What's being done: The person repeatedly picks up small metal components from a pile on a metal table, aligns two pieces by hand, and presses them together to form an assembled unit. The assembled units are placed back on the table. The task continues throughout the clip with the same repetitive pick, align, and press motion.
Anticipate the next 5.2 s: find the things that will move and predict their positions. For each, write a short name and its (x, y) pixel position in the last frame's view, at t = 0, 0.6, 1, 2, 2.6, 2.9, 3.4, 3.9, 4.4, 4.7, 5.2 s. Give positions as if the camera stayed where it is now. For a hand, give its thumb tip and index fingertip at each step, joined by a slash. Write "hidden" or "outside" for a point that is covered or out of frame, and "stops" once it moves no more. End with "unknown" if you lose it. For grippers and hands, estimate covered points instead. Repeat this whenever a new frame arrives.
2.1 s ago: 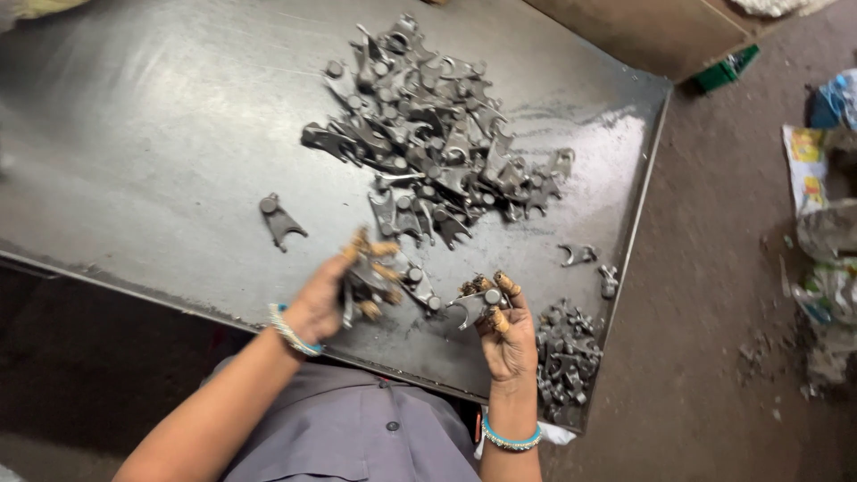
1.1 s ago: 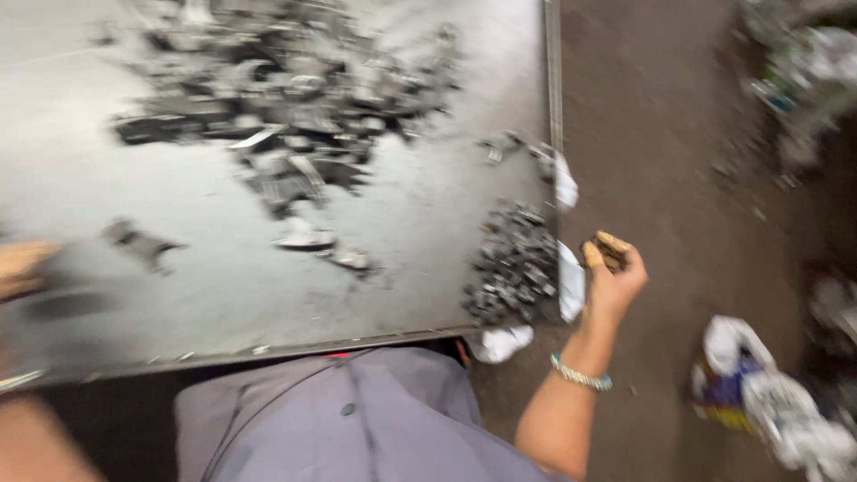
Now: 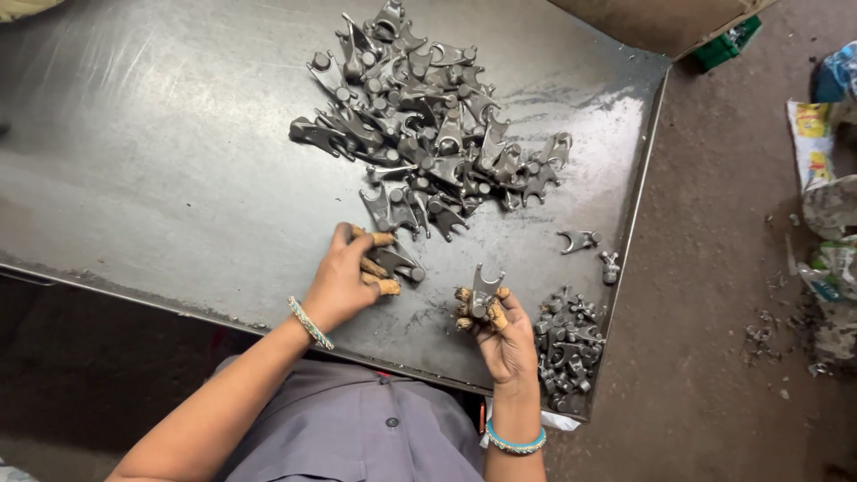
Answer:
grey metal shift fork: (375, 262) (372, 284) (381, 285) (324, 253) (349, 276) (168, 177) hidden hidden hidden hidden hidden
grey metal shift fork: (400, 264) (417, 268) (487, 264) (328, 241) (358, 268) (168, 171) hidden hidden hidden hidden hidden
grey metal shift fork: (483, 292) (380, 278) (402, 265) (329, 246) (356, 271) (175, 175) hidden hidden hidden hidden hidden
grey metal shift fork: hidden hidden hidden (430, 252) (392, 238) (186, 164) hidden hidden hidden hidden hidden
grey metal shift fork: (379, 208) (379, 208) (379, 208) (379, 208) (379, 208) (379, 210) (371, 224) (433, 267) (456, 272) (397, 261) (374, 242)
dark metal shift fork: (446, 218) (446, 218) (446, 218) (446, 218) (446, 218) (446, 218) (446, 218) (446, 218) (446, 218) (446, 218) (462, 261)
left hand: (385, 283)/(390, 238) (366, 232)/(388, 235) (389, 243)/(406, 239) (321, 190)/(360, 192) (362, 214)/(386, 207) (121, 108)/(152, 104) (299, 113)/(269, 57) (357, 195)/(350, 141) (364, 240)/(350, 191) (385, 237)/(400, 233) (410, 248)/(392, 208)
right hand: (494, 305)/(493, 291) (434, 287)/(451, 259) (498, 282)/(504, 267) (411, 262)/(425, 240) (400, 248)/(415, 230) (383, 239)/(396, 205) (383, 242)/(392, 226) (443, 279)/(450, 263) (484, 276)/(473, 266) (441, 261)/(442, 239) (456, 271)/(470, 247)

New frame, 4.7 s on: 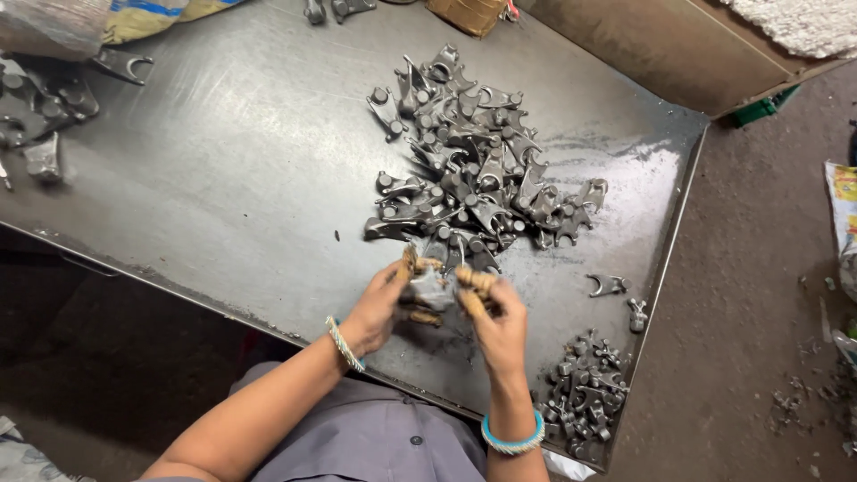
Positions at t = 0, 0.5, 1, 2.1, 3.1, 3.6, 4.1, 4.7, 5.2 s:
grey metal shift fork: (428, 288) (408, 267) (426, 305) (401, 297) (410, 301) (418, 306) (405, 299) (407, 305) (368, 286)
dark metal shift fork: (482, 258) (489, 295) (478, 311) (406, 294) (413, 299) (421, 304) (409, 296) (411, 302) (372, 284)
grey metal shift fork: (437, 249) (434, 252) (433, 256) (410, 279) (410, 293) (418, 300) (405, 293) (408, 299) (368, 280)
grey metal shift fork: hidden hidden hidden (490, 283) (433, 284) (431, 294) (416, 291) (416, 297) (377, 278)
grey metal shift fork: hidden hidden hidden (483, 259) (486, 274) (444, 291) (424, 286) (423, 290) (381, 275)
grey metal shift fork: hidden hidden hidden hidden hidden hidden (477, 297) (499, 300) (385, 274)
left hand: (416, 263)/(430, 260) (438, 276)/(424, 235) (439, 276)/(454, 276) (423, 282)/(435, 255) (419, 255)/(428, 261) (425, 260)/(434, 263) (407, 255)/(421, 258) (419, 270)/(434, 266) (374, 245)/(395, 234)
right hand: (467, 292)/(470, 270) (479, 303)/(496, 281) (497, 308)/(503, 290) (489, 295)/(505, 279) (490, 285)/(493, 263) (465, 309)/(479, 281) (481, 310)/(502, 289) (510, 316)/(504, 303) (453, 262)/(460, 243)

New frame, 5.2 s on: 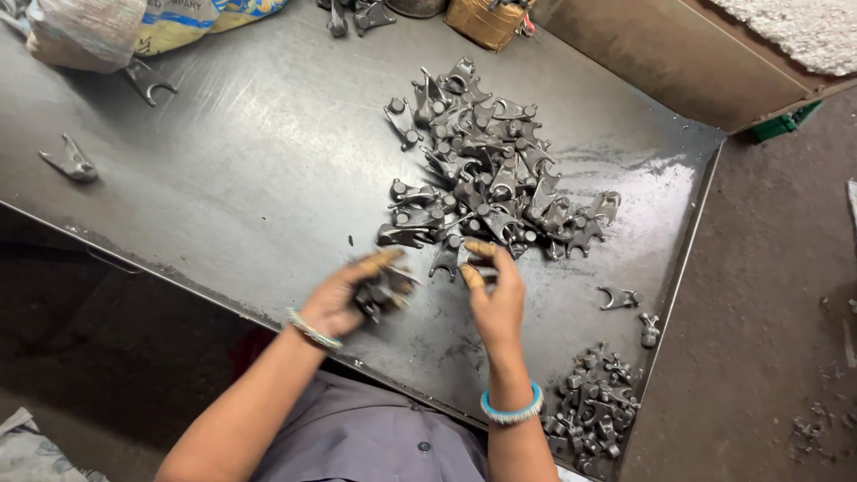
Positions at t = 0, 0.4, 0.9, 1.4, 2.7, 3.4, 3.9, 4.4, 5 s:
grey metal shift fork: (379, 291) (158, 146) hidden hidden hidden hidden hidden hidden hidden
dark metal shift fork: (383, 288) (160, 141) hidden hidden hidden hidden hidden hidden hidden
grey metal shift fork: (379, 285) (155, 138) hidden hidden hidden hidden hidden hidden hidden
grey metal shift fork: (387, 284) (158, 130) hidden hidden hidden hidden hidden hidden hidden
grey metal shift fork: (391, 281) (161, 127) hidden hidden hidden hidden hidden hidden hidden
grey metal shift fork: (395, 280) (165, 130) hidden hidden hidden hidden hidden hidden hidden
grey metal shift fork: (447, 256) (441, 283) (469, 302) (508, 314) (427, 298) (403, 259) (431, 303) (397, 282) (409, 295)
grey metal shift fork: hidden hidden hidden hidden (471, 280) (522, 312) (443, 296) (403, 272) (415, 286)
grey metal shift fork: hidden hidden hidden hidden hidden hidden hidden (487, 273) (509, 302)
left hand: (385, 251)/(406, 241) (107, 132)/(155, 126) (414, 252)/(411, 186) (447, 308)/(444, 262) (432, 266)/(448, 266) (421, 270)/(417, 238) (420, 258)/(442, 269) (398, 235)/(424, 253) (405, 248)/(434, 269)
right hand: (463, 270)/(471, 252) (453, 281)/(462, 255) (466, 315)/(482, 293) (515, 327)/(512, 312) (475, 296)/(489, 282) (528, 325)/(527, 312) (478, 294)/(479, 269) (486, 299)/(496, 283) (534, 318)/(518, 301)

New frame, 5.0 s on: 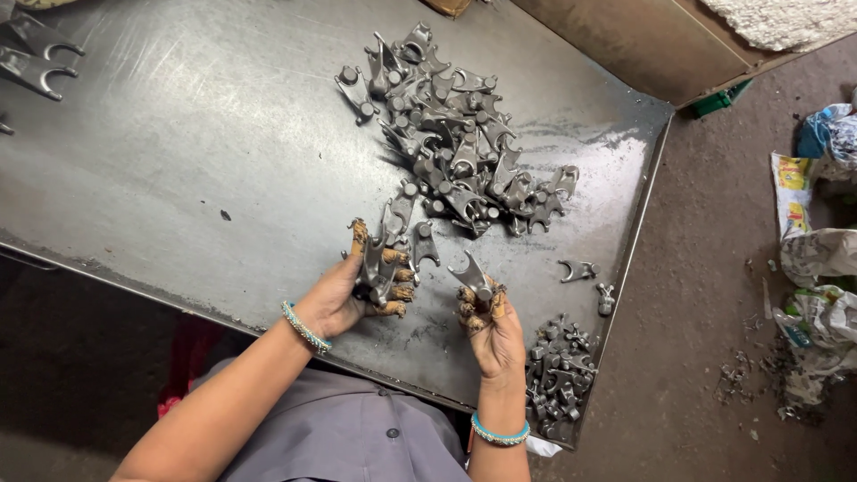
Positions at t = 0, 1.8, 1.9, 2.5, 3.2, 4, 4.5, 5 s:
pile of metal shift forks: (449, 137) (449, 137) (449, 137) (451, 139) (454, 179) (449, 172) stops
grey metal shift fork: hidden hidden hidden hidden hidden (465, 294) (493, 298) (480, 295)
left hand: (367, 229)/(398, 249) (270, 260)/(248, 227) (321, 301)/(311, 272) (344, 296)/(347, 277) (370, 299)/(349, 266) (381, 272)/(373, 244) (407, 284)/(398, 267) (443, 265)/(453, 268)
right hand: (499, 292)/(483, 277) (656, 414)/(657, 418) (638, 328)/(642, 325) (367, 55)/(393, 15) (365, 155)/(385, 121) (449, 305)/(461, 281) (503, 299)/(508, 281) (495, 294)/(493, 277)

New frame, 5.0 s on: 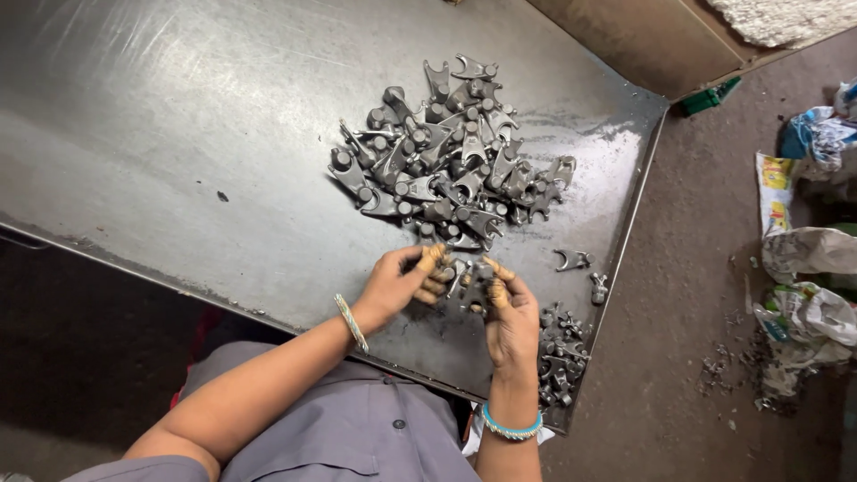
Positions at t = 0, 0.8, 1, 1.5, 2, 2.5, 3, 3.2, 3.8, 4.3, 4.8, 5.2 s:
grey metal shift fork: (475, 284) (389, 238) (388, 241) (384, 259) (403, 279) (384, 266) (388, 265) (383, 270) (392, 283) (394, 290) (406, 296) (400, 292)
grey metal shift fork: hidden (483, 295) (487, 296) (483, 291) (451, 280) (387, 258) (391, 256) (386, 262) (396, 275) (398, 285) (410, 292) (404, 287)
grey metal shift fork: hidden hidden hidden hidden hidden (443, 264) (470, 292) (468, 292) (477, 283) (401, 280) (413, 287) (407, 282)
grey metal shift fork: hidden hidden hidden hidden hidden hidden hidden hidden hidden (474, 213) (474, 268) (415, 276)
left hand: (440, 252)/(450, 256) (369, 203)/(386, 208) (371, 209)/(387, 214) (375, 222)/(392, 224) (402, 240)/(424, 250) (371, 218)/(403, 229) (369, 218)/(406, 227) (364, 221)/(400, 227) (391, 239)/(422, 252) (402, 242)/(421, 253) (413, 251)/(434, 255) (396, 239)/(430, 253)
right hand: (491, 283)/(488, 266) (488, 314)/(507, 293) (505, 309)/(507, 290) (510, 299)/(496, 284) (474, 288)/(465, 277) (439, 281)/(459, 258) (462, 302)/(495, 286) (458, 304)/(496, 289) (487, 290)/(479, 279) (469, 226)/(478, 201) (489, 275)/(489, 249) (435, 234)/(450, 205)

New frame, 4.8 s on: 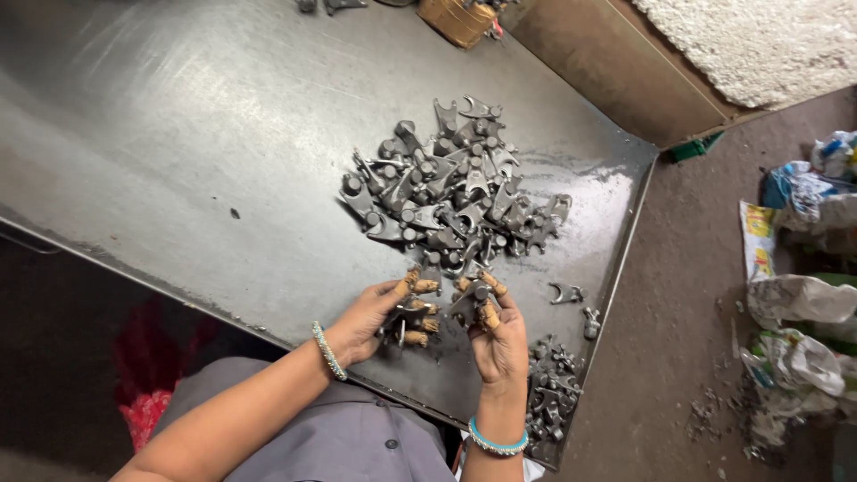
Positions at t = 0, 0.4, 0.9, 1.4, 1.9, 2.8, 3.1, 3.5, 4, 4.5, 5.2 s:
grey metal shift fork: (402, 321) (397, 316) (387, 310) (390, 326) (58, 124) hidden hidden hidden hidden hidden hidden
grey metal shift fork: (406, 317) (401, 312) (391, 306) (394, 322) (63, 115) hidden hidden hidden hidden hidden hidden
grey metal shift fork: (410, 312) (405, 307) (397, 302) (398, 317) (67, 107) hidden hidden hidden hidden hidden hidden
grey metal shift fork: (470, 297) (413, 301) (405, 296) (404, 311) (63, 97) hidden hidden hidden hidden hidden hidden
grey metal shift fork: hidden (450, 246) (483, 275) (407, 303) (55, 86) hidden hidden hidden hidden hidden hidden
grey metal shift fork: hidden hidden hidden (465, 281) (456, 292) (439, 299) (436, 302) (384, 300) (395, 287) (403, 308) (391, 304)
grey metal shift fork: hidden hidden hidden hidden hidden hidden hidden hidden (462, 312) (409, 300) (395, 294)
grey metal shift fork: hidden hidden hidden hidden hidden hidden hidden hidden (468, 253) (468, 253) (482, 288)
left hand: (412, 276)/(432, 282) (397, 264)/(429, 279) (386, 260)/(421, 274) (387, 271)/(429, 282) outside/(56, 92) (407, 286)/(418, 289) (405, 284)/(419, 285) (380, 257)/(414, 277) (418, 292)/(416, 265) (408, 265)/(432, 284) (397, 270)/(412, 275)
right hand: (484, 304)/(485, 279) (433, 261)/(450, 234) (505, 281)/(515, 269) (459, 293)/(469, 276) (452, 306)/(472, 284) (469, 301)/(461, 298) (462, 308)/(456, 307) (430, 280)/(455, 256) (467, 319)/(476, 313) (464, 281)/(478, 271) (462, 292)/(483, 278)

